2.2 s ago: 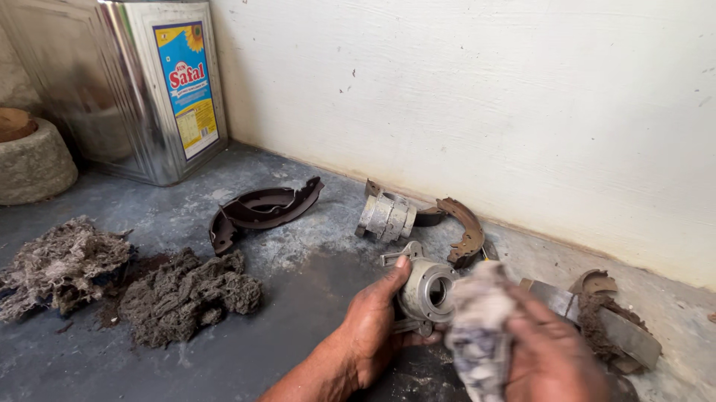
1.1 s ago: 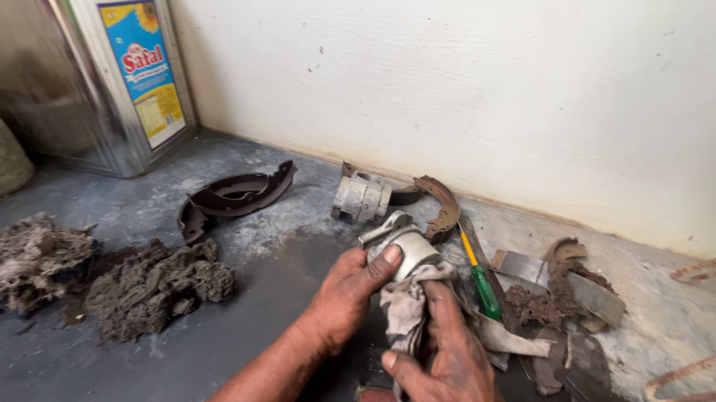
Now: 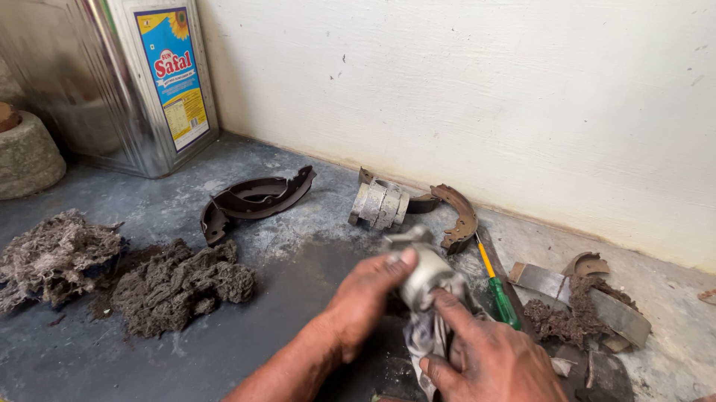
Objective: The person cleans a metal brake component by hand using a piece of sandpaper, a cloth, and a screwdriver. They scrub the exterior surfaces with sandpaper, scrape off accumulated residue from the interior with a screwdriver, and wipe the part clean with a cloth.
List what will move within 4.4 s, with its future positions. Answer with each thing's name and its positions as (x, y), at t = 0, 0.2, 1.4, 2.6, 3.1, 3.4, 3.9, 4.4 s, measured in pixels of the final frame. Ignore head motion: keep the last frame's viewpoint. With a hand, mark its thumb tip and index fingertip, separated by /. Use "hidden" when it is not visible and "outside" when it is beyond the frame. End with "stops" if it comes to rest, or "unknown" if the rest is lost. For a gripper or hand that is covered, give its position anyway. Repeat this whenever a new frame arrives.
silver flanged metal housing: (423, 270) (434, 287) (415, 272) (419, 270) (437, 272) (437, 270) (427, 273) (430, 278)
stained white cloth: (428, 335) (428, 346) (463, 304) (420, 346) (421, 336) (418, 355) (427, 316) (417, 363)
left hand: (410, 253)/(428, 282) (427, 270)/(440, 288) (397, 246)/(421, 267) (391, 253)/(437, 273) (411, 269)/(448, 284) (412, 274)/(452, 291) (418, 270)/(449, 285) (413, 283)/(451, 279)
right hand: (428, 366)/(434, 293) (440, 357)/(441, 306) (427, 345)/(424, 296) (430, 329)/(424, 290) (429, 314)/(437, 280) (437, 320)/(433, 287) (424, 323)/(422, 276) (429, 316)/(424, 287)

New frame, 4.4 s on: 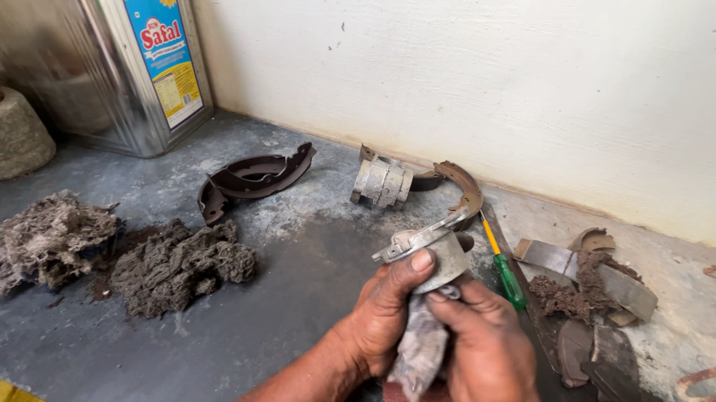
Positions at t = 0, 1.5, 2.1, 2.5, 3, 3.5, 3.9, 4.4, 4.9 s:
silver flanged metal housing: (439, 255) (451, 244) (437, 241) (429, 245) (427, 277) (445, 293) (445, 296) (449, 306) (435, 305)
stained white cloth: (423, 341) (431, 353) (444, 354) (430, 349) (526, 314) (529, 305) (526, 315) (505, 320) (453, 281)
left hand: (421, 259)/(459, 255) (444, 260)/(477, 292) (410, 243)/(457, 262) (413, 236)/(449, 253) (455, 328)/(433, 238) (466, 348)/(448, 251) (464, 348)/(450, 261) (459, 353)/(449, 279) (458, 358)/(440, 299)
right hand: (436, 293)/(431, 264) (433, 291)/(447, 262) (451, 288)/(432, 263) (430, 298)/(434, 269) (550, 283)/(558, 276) (564, 279)/(569, 259) (552, 275)/(550, 266) (513, 280)/(518, 273) (461, 303)/(454, 280)

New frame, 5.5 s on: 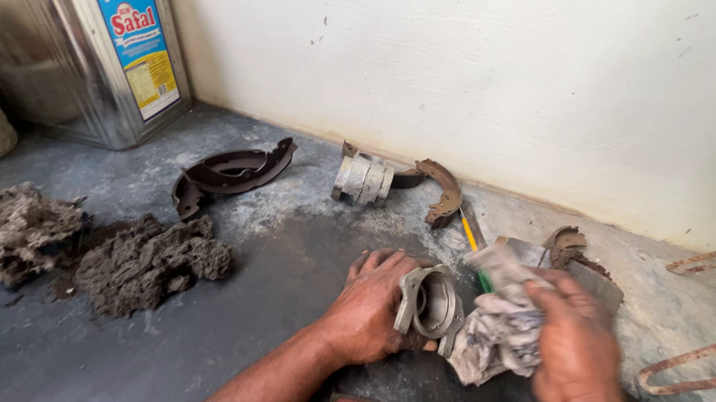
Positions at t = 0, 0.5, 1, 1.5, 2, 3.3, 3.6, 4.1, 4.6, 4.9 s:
silver flanged metal housing: (432, 305) (424, 300) (423, 301) (418, 301) (417, 298) (424, 298) (423, 294) (415, 287) (410, 283) (413, 291)
stained white cloth: (501, 324) (442, 293) (429, 300) (431, 299) (435, 310) (435, 303) (431, 301) (513, 340) (496, 339) (489, 334)
left hand: (430, 355)/(430, 275) (431, 345)/(435, 270) (427, 342)/(435, 266) (427, 346)/(437, 266) (426, 347)/(441, 272) (418, 342)/(439, 266) (404, 336)/(437, 264) (412, 261)/(415, 250) (393, 240)/(407, 246) (394, 246)/(408, 260)
right hand: (526, 282)/(517, 269) (442, 337)/(433, 323) (451, 344)/(431, 328) (443, 341)/(430, 330) (424, 329)/(426, 313) (426, 325)/(427, 313) (425, 341)/(421, 325) (567, 291)/(579, 271) (530, 293)/(531, 283) (514, 294)/(516, 280)

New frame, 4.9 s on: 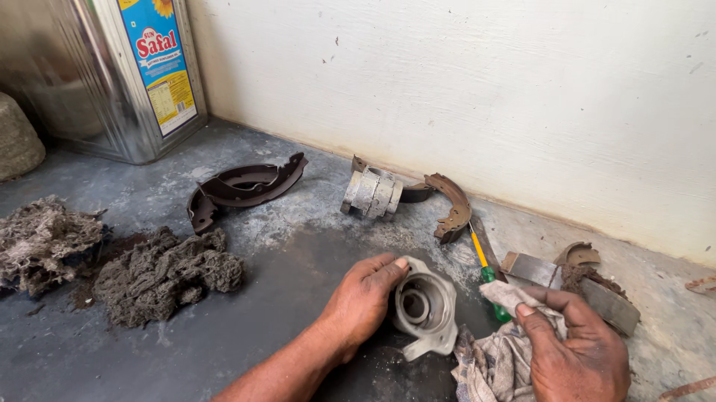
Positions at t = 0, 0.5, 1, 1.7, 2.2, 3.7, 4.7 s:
stained white cloth: (500, 352) (498, 350) (498, 352) (493, 350) (493, 349) (434, 353) (424, 351)
green and yellow screwdriver: (487, 270) (487, 270) (487, 270) (487, 270) (487, 270) (487, 270) (550, 283)
left hand: (404, 261)/(417, 275) (401, 270)/(396, 253) (401, 356)/(393, 250) (413, 343)/(399, 261) (422, 331)/(394, 265) (370, 313)/(372, 303) (436, 369)/(404, 263)
right hand: (524, 312)/(527, 297) (523, 308)/(524, 299) (520, 310)/(523, 299) (518, 309)/(527, 303) (517, 308)/(526, 298) (502, 309)/(514, 300) (598, 247)/(620, 237)

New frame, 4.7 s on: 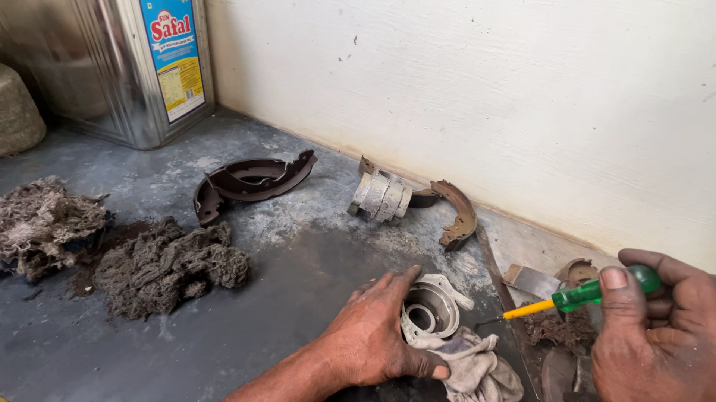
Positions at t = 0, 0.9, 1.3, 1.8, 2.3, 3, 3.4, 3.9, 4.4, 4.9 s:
green and yellow screwdriver: (565, 299) (535, 361) (523, 367) (523, 362) (515, 365) (516, 362) (518, 364) (542, 361) (540, 379) (531, 379)
left hand: (444, 379)/(413, 269) (440, 379)/(414, 275) (441, 381)/(415, 274) (447, 384)/(416, 280) stops
right hand: (616, 267)/(639, 258) (466, 322)/(471, 314) (471, 325)/(473, 318) (476, 336)/(462, 311) (462, 331)/(459, 316) (450, 322)/(451, 315) (450, 324)/(451, 318) (466, 330)/(466, 320) (475, 341)/(470, 325) (477, 349)/(472, 334)

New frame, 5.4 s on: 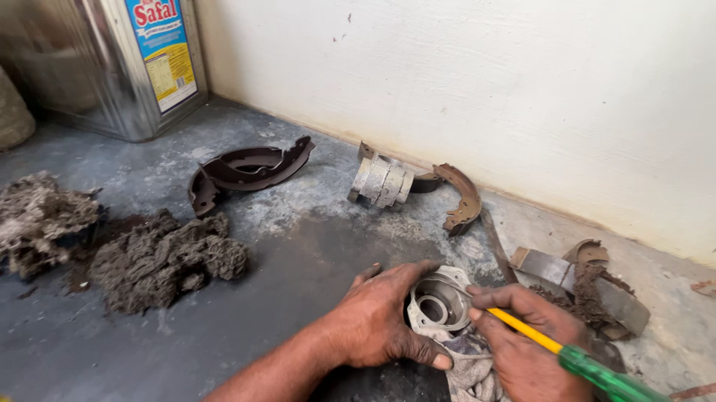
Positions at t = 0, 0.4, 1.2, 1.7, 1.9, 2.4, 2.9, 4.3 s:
silver flanged metal housing: (439, 303) (439, 308) (442, 306) (438, 305) (441, 305) (442, 304) (448, 301) (456, 306)
green and yellow screwdriver: (557, 349) (544, 351) (532, 363) (532, 355) (541, 356) (534, 349) (559, 359) (606, 338)
left hand: (446, 372)/(429, 260) (440, 371)/(437, 263) (460, 362)/(423, 265) (436, 365)/(420, 259) (437, 363)/(425, 260) (442, 358)/(427, 263) (441, 348)/(430, 259) (439, 347)/(435, 272)
right hand: (478, 316)/(479, 311) (466, 313)/(467, 306) (469, 314)/(473, 309) (465, 309)/(468, 296) (466, 310)/(471, 295) (466, 308)/(472, 293) (484, 314)/(490, 304) (503, 305)/(502, 302)

